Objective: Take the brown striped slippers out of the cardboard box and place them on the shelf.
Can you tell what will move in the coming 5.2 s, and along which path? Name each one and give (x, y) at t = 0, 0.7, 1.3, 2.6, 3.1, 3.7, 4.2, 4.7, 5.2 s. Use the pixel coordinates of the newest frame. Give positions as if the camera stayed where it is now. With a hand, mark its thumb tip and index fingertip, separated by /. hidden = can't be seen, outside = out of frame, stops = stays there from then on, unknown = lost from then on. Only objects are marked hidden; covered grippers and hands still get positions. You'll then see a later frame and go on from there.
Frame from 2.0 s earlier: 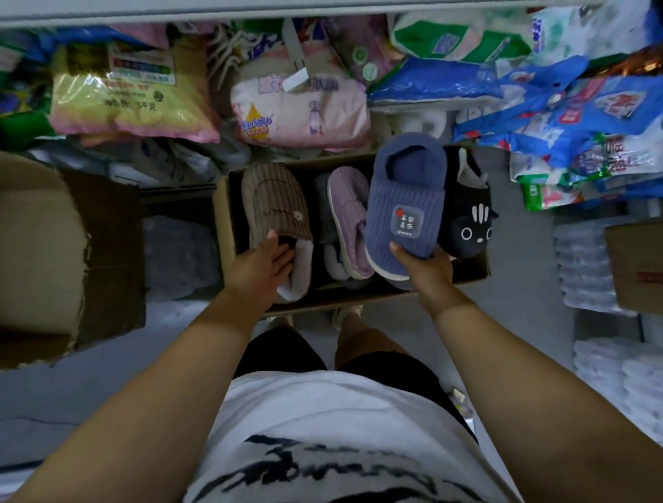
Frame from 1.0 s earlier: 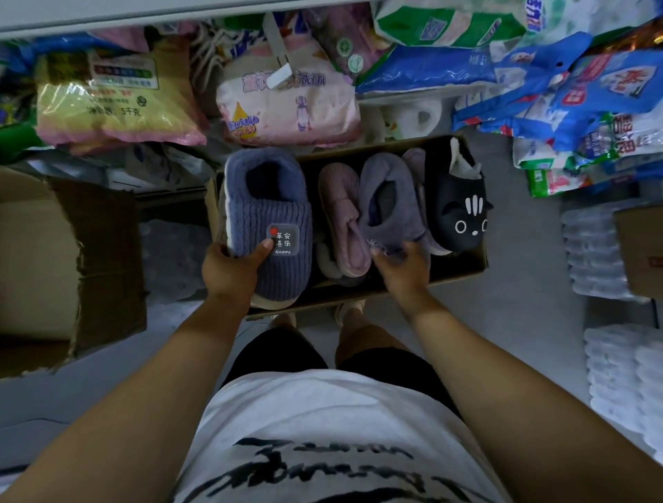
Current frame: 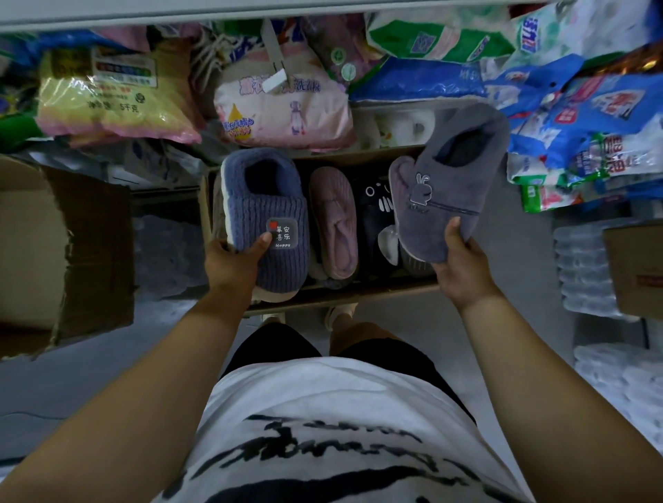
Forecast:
blue ribbed slipper with square patch: (265, 223) (284, 225) (244, 210) (237, 184) (242, 180) (286, 177) stops
gray-purple plush slipper with rabbit motif: (452, 185) (360, 206) (327, 200) (352, 271) stops
black cat-face slipper: (377, 218) (377, 218) (377, 218) (372, 216) (391, 252) (371, 208) (383, 207) (388, 222) (362, 200)
black cat-face slipper: (448, 206) (448, 206) (448, 206) (448, 206) (448, 206) (448, 206) (438, 200) (434, 215) (435, 171)
left hand: (267, 233)/(240, 241) (291, 231)/(267, 241) (267, 222)/(237, 236) (308, 241)/(290, 209) (312, 236)/(295, 212) (347, 176)/(340, 210) (381, 182)/(352, 179) (375, 196)/(349, 192) (334, 184)/(321, 171)
right hand: (450, 221)/(438, 217) (383, 233)/(373, 234) (343, 225)/(342, 223) (376, 218)/(368, 233) (405, 240)/(395, 249) (376, 209)/(375, 222) (457, 211)/(451, 223) (458, 218)/(446, 234) (475, 175)/(498, 176)

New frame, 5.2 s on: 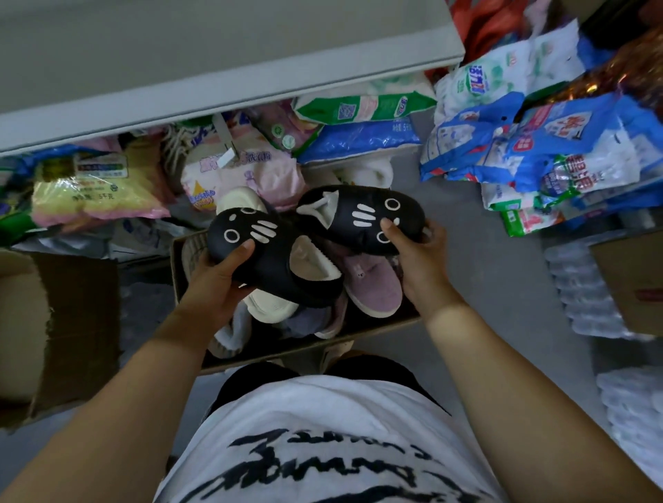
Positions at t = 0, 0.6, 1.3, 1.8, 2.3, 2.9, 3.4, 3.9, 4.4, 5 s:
black cat-face slipper: (273, 257) (183, 294) (86, 267) (150, 244) (273, 259) (286, 260) (238, 218) (260, 115) (392, 26) outside
black cat-face slipper: (363, 219) (253, 244) (185, 271) (191, 302) (182, 281) (210, 264) (125, 230) (53, 100) (281, 19) outside
left hand: (253, 245)/(247, 234) (157, 293)/(171, 295) (79, 275)/(100, 265) (156, 286)/(184, 274) (227, 286)/(225, 304) (237, 273)/(243, 272) (175, 239)/(198, 243) (118, 114)/(146, 123) (296, 28)/(281, 73) (384, 36)/(329, 32)
right hand: (381, 222)/(411, 219) (264, 250)/(299, 236) (213, 282)/(244, 266) (237, 259)/(250, 260) (279, 273)/(294, 259) (291, 279)/(306, 250) (252, 236)/(277, 214) (257, 120)/(320, 126) (393, 29)/(405, 54) (407, 20)/(442, 9)

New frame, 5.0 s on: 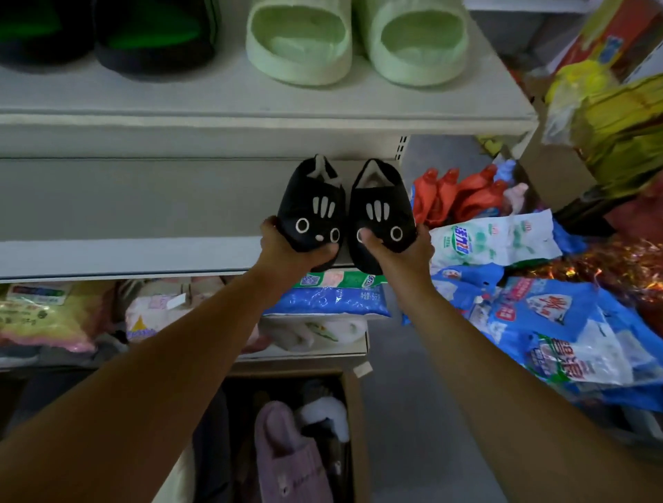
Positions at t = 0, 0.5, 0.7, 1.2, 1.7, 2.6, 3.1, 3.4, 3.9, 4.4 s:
blue ribbed slipper with square patch: (180, 472) (180, 472) (180, 472) (180, 472) (180, 472) (149, 436) (105, 496) (78, 480) (73, 486) (59, 497)
gray-purple plush slipper with rabbit motif: (212, 446) (212, 446) (212, 446) (212, 446) (212, 446) (212, 446) (212, 446) (204, 461) (216, 461) (292, 460)
black cat-face slipper: (380, 216) (379, 189) (379, 188) (379, 190) (367, 200) hidden hidden hidden hidden hidden
black cat-face slipper: (313, 209) (322, 188) (323, 189) (324, 191) (307, 198) hidden hidden hidden hidden hidden
left hand: (336, 245)/(288, 225) (334, 234)/(282, 198) (333, 240)/(282, 198) (334, 239)/(286, 195) (227, 344)/(211, 299) outside/(102, 481) outside/(78, 501) outside outside outside
right hand: (362, 234)/(401, 223) (363, 224)/(397, 196) (368, 223)/(400, 196) (366, 222)/(397, 198) (300, 372)/(344, 318) (123, 502)/(171, 482) outside outside outside outside

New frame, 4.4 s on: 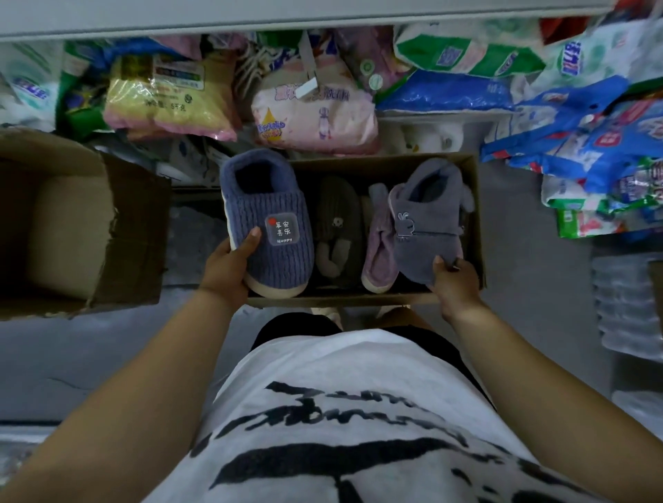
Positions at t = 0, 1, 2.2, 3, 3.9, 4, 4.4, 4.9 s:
blue ribbed slipper with square patch: (266, 223) (194, 309) (173, 284) (168, 289) (167, 284) (166, 283) (174, 279) (175, 279)
blue ribbed slipper with square patch: hidden hidden hidden (245, 236) (258, 225) (259, 224) (262, 221) (264, 228)
gray-purple plush slipper with rabbit motif: (427, 221) (431, 203) stops
brown striped slipper with white lining: hidden (276, 221) (361, 204) stops
brown striped slipper with white lining: hidden (260, 260) (265, 230) (300, 223) (293, 225) stops
left hand: (258, 231)/(262, 230) (195, 320)/(204, 315) (183, 293)/(194, 292) (182, 296)/(197, 294) (183, 294)/(200, 293) stops
right hand: (433, 253)/(436, 256) (270, 255)/(299, 252) (252, 269)/(270, 259) (286, 230)/(300, 229) unknown

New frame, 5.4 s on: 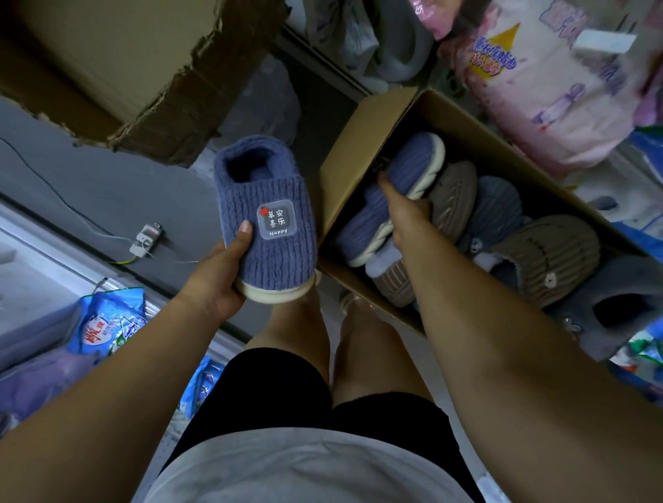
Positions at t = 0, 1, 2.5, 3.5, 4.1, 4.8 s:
blue ribbed slipper with square patch: (266, 218) (344, 191) outside outside outside outside
blue ribbed slipper with square patch: (392, 197) (545, 231) outside outside outside outside
left hand: (251, 225)/(260, 227) (378, 275)/(372, 250) outside outside outside outside
right hand: (375, 173)/(392, 193) (548, 319)/(552, 317) outside outside outside outside

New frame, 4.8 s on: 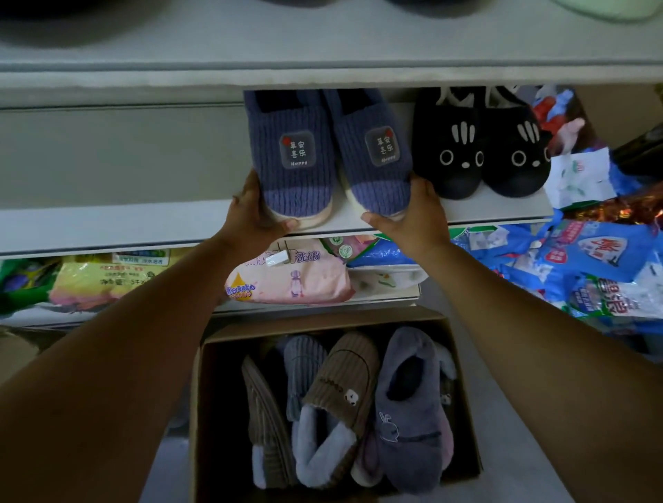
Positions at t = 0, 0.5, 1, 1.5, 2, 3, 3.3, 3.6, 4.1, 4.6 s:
gray-purple plush slipper with rabbit motif: (409, 409) (409, 409) (409, 405) (419, 421) (392, 423) (365, 398) stops
brown striped slipper with white lining: (336, 409) (336, 409) (336, 394) (341, 402) (280, 430) (331, 416) (329, 415) (329, 416) (305, 401) (213, 411)
brown striped slipper with white lining: (446, 371) (446, 371) (446, 371) (446, 371) (446, 371) (436, 377) (443, 386) (453, 405) (462, 442) (346, 433)
pink ribbed slipper: (445, 436) (445, 436) (445, 436) (445, 436) (445, 436) (445, 436) (425, 448) (410, 456) (410, 456) hidden
left hand: (297, 224)/(271, 166) (296, 315)/(276, 289) (337, 456)/(304, 444) (340, 462)/(323, 467) outside (343, 474)/(334, 472) (341, 474)/(331, 473) (341, 473)/(330, 471) (303, 482)/(303, 463) outside/(198, 491)
right hand: (362, 218)/(403, 181) (386, 312)/(417, 270) (394, 439)/(435, 412) (420, 449)/(423, 435) (405, 458)/(404, 443) (412, 429)/(425, 377) (420, 453)/(436, 412) (432, 425)/(444, 394) (452, 450)/(481, 468) (353, 453)/(343, 447)

